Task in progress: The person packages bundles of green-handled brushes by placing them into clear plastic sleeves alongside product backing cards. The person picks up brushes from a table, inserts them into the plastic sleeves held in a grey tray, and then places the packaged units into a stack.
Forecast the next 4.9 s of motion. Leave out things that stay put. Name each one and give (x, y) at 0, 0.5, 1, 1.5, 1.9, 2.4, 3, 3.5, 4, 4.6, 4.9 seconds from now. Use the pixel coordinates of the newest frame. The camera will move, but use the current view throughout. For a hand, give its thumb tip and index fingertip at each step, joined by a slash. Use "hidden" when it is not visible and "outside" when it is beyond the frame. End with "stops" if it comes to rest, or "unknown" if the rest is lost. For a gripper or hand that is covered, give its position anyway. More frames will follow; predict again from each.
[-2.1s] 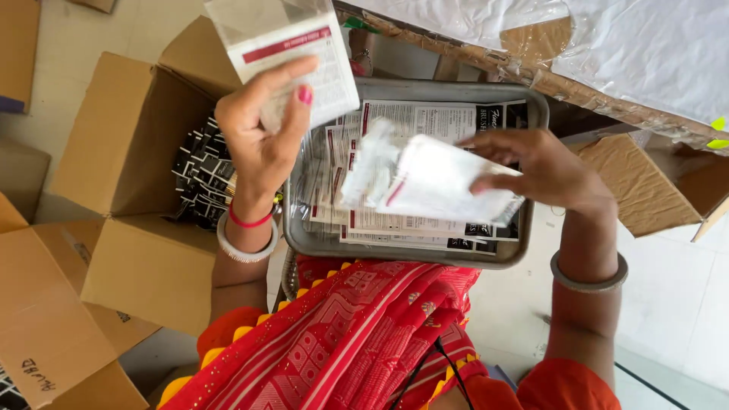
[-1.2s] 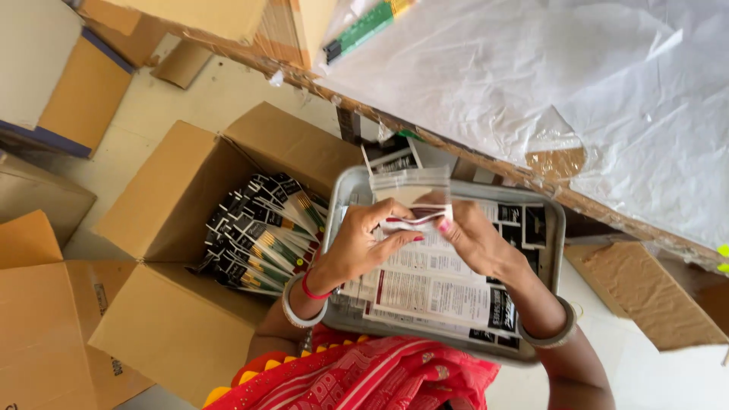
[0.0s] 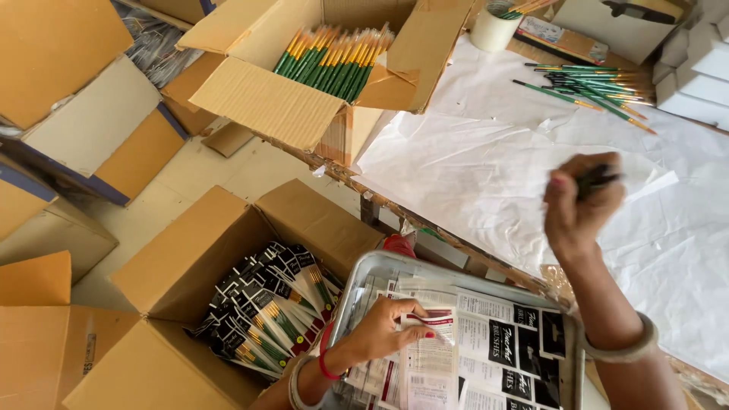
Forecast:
clear brush sleeve with printed card: (431, 353) (483, 332) (490, 322) (526, 314) (519, 319) (434, 335) stops
clear brush sleeve with printed card: hidden hidden hidden hidden (481, 331) (411, 297) (499, 348) (489, 337) (603, 308) (543, 259) (539, 236)
bunch of green-handled brushes: (595, 180) outside (594, 334) hidden hidden hidden hidden hidden hidden hidden hidden
bunch of green-handled brushes: hidden hidden hidden hidden hidden hidden hidden (322, 36) outside (610, 216) (615, 210)
left hand: (434, 333)/(431, 327) (507, 368)/(524, 347) (527, 384)/(516, 367) (537, 403)/(524, 388) (479, 327)/(491, 290) (417, 328)/(434, 316) (314, 33)/(307, 27) (317, 61)/(308, 49) outside (637, 238)/(646, 213) (547, 191)/(518, 141)
right hand: (547, 172)/(559, 181) outside (663, 357)/(622, 342) (514, 387)/(536, 349) (494, 396)/(492, 374) (489, 398)/(497, 356) (499, 359)/(501, 348) (479, 355)/(486, 342) (605, 334)/(657, 308) (560, 238)/(548, 232) (571, 237)/(559, 231)

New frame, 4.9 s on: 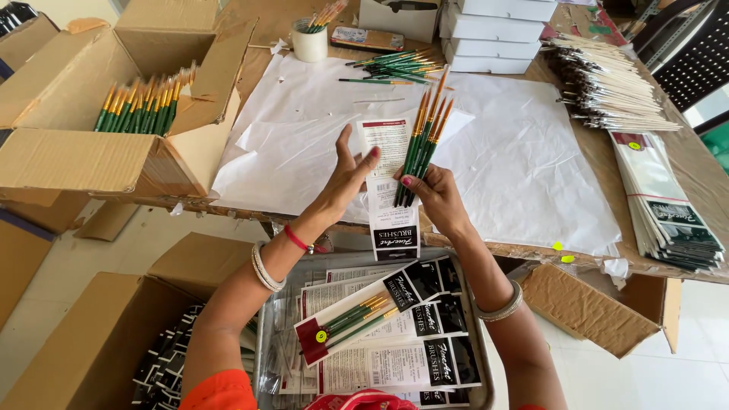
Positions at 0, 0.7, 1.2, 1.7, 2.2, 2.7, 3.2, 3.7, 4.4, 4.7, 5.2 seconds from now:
clear brush sleeve with printed card: (390, 188) (343, 172) (374, 198) (373, 198) (374, 195) (372, 196) (368, 197) (354, 192) (376, 254) (364, 250) (383, 262)
bunch of green-handled brushes: (421, 146) (424, 160) (409, 166) (405, 169) (401, 167) (399, 167) (402, 170) (417, 171) (437, 180) (457, 227) (440, 237)
left hand: (372, 150)/(346, 125) (348, 126)/(357, 105) (425, 159)/(422, 154) (418, 159)/(426, 150) (418, 162)/(420, 157) (416, 160)/(422, 156) (409, 158)/(417, 152) (357, 176)/(364, 146) (381, 271)/(381, 247) (368, 266)/(375, 240) (379, 276)/(378, 261)
right hand: (405, 177)/(398, 177) (405, 190)/(399, 184) (393, 210)/(389, 201) (390, 214)/(383, 202) (387, 213)/(381, 202) (386, 214)/(381, 200) (386, 208)/(381, 203) (396, 204)/(390, 196) (398, 222)/(397, 224) (429, 238)/(458, 223) (479, 199)/(505, 212)

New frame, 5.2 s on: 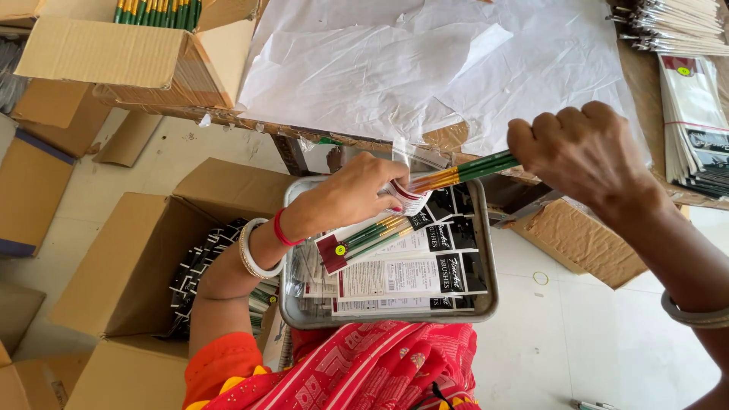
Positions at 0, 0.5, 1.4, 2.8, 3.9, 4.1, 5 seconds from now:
clear brush sleeve with printed card: (374, 237) (374, 237) (374, 237) (374, 237) (374, 237) (374, 237) (394, 238)
clear brush sleeve with printed card: (408, 194) (387, 171) (427, 165) (410, 274) (417, 278) (420, 278) (425, 129)
bunch of green-handled brushes: (473, 170) (458, 177) (445, 143) hidden hidden hidden hidden
left hand: (402, 208)/(402, 192) (430, 210)/(438, 189) (441, 171)/(451, 139) (420, 229)/(429, 214) (407, 244)/(415, 238) (401, 249)/(414, 246) (335, 252)/(331, 245)
right hand: (524, 127)/(553, 144) (497, 127)/(533, 145) (471, 135)/(445, 113) (425, 222)/(427, 203) (465, 251)/(465, 249) (469, 256)/(464, 256) (453, 138)/(450, 106)

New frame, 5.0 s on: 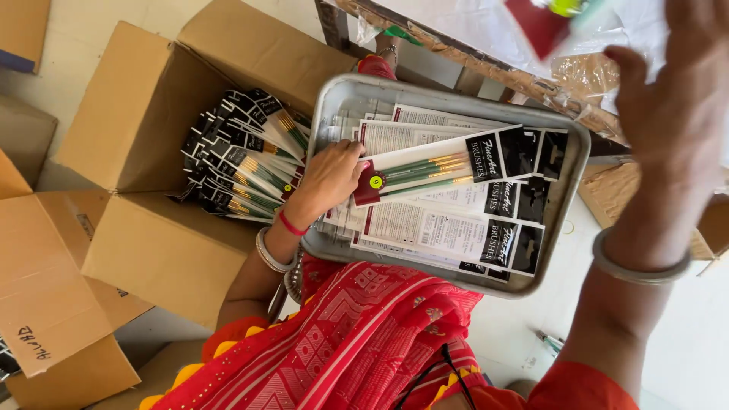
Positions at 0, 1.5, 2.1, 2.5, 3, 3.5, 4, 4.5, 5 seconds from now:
clear brush sleeve with printed card: (439, 166) (539, 312) (568, 302) (525, 267) (517, 252) outside outside stops
clear brush sleeve with printed card: (558, 20) outside stops
packaged brush set: hidden hidden hidden hidden hidden (442, 161) (471, 158) (465, 216) (464, 232)
left hand: (363, 166)/(360, 157) (505, 212)/(527, 197) (493, 217)/(553, 178) (482, 209)/(489, 198) (458, 193)/(469, 192) (366, 144)/(374, 130) (415, 161)/(433, 157) (493, 183)/(508, 163) (494, 200)/(517, 177)
right hand: (595, 48)/outside (529, 215)/(537, 182) (589, 232)/(598, 203) (543, 217)/(543, 219) (556, 215)/(565, 199) outside (455, 182)/(458, 149) (475, 227)/(494, 199) (514, 200)/(529, 172)

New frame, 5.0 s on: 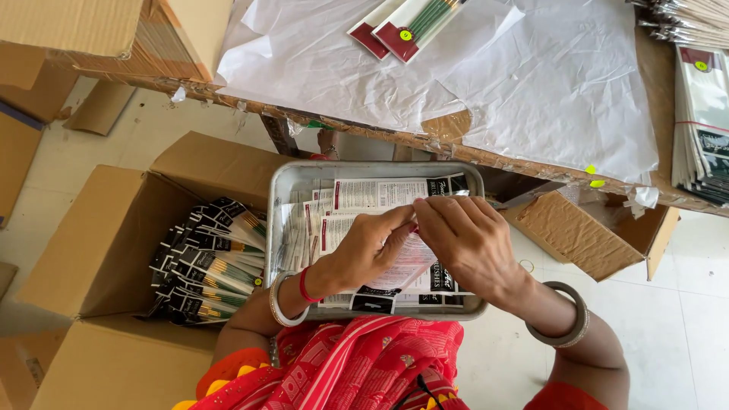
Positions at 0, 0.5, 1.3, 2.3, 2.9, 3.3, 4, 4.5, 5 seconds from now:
packaged brush set: (399, 262) (405, 254) (395, 264) (408, 59) stops
packaged brush set: hidden hidden hidden (395, 240) (417, 231) (402, 259) (421, 258) (402, 262) (399, 268)
left hand: (412, 231)/(423, 210) (396, 229)/(404, 195) (370, 244)/(382, 239) (301, 220)/(312, 215) (293, 213)/(304, 195) (396, 224)/(409, 217) (412, 242)/(426, 226) (397, 224)/(412, 212) (379, 236)/(390, 234)
right hand: (420, 225)/(419, 202) (522, 221)/(514, 207) (440, 246)/(428, 240) (392, 241)/(389, 212) (409, 261)/(411, 249) (405, 266)/(415, 245) (471, 208)/(465, 204) (442, 239)/(445, 229) (446, 241)/(441, 241)

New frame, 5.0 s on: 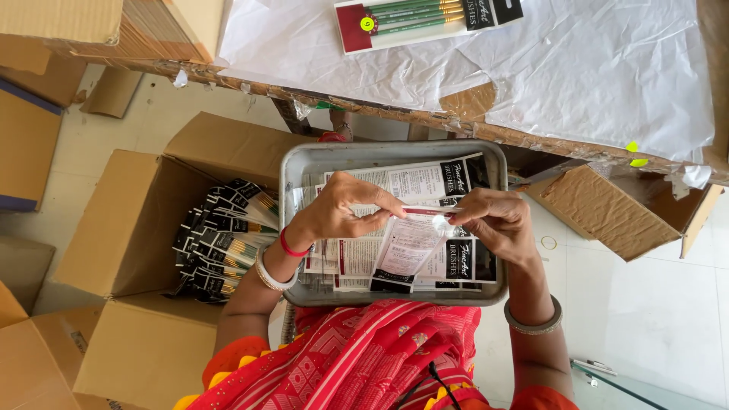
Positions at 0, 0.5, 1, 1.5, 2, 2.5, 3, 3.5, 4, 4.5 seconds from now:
packaged brush set: (410, 247) (407, 236) (454, 39) stops
packaged brush set: (416, 182) (416, 182) (416, 182) (409, 185) (419, 252) (420, 265) (430, 251) (427, 251) (418, 251) (428, 249)
left hand: (388, 215)/(400, 214) (373, 204)/(376, 204) (325, 191)/(328, 198) (308, 193)/(313, 187) (419, 227)/(431, 202) (439, 222)/(446, 215) (430, 228)/(455, 207) (420, 226)/(418, 218) (396, 226)/(409, 223) (359, 209)/(361, 213)
right hand: (461, 220)/(455, 220) (425, 242)/(425, 222) (426, 129)/(414, 119) (405, 184)/(402, 178) (414, 262)/(414, 249) (447, 233)/(436, 200) (589, 227)/(584, 221) (469, 228)/(470, 226) (473, 230)/(463, 225) (437, 257)/(437, 244)

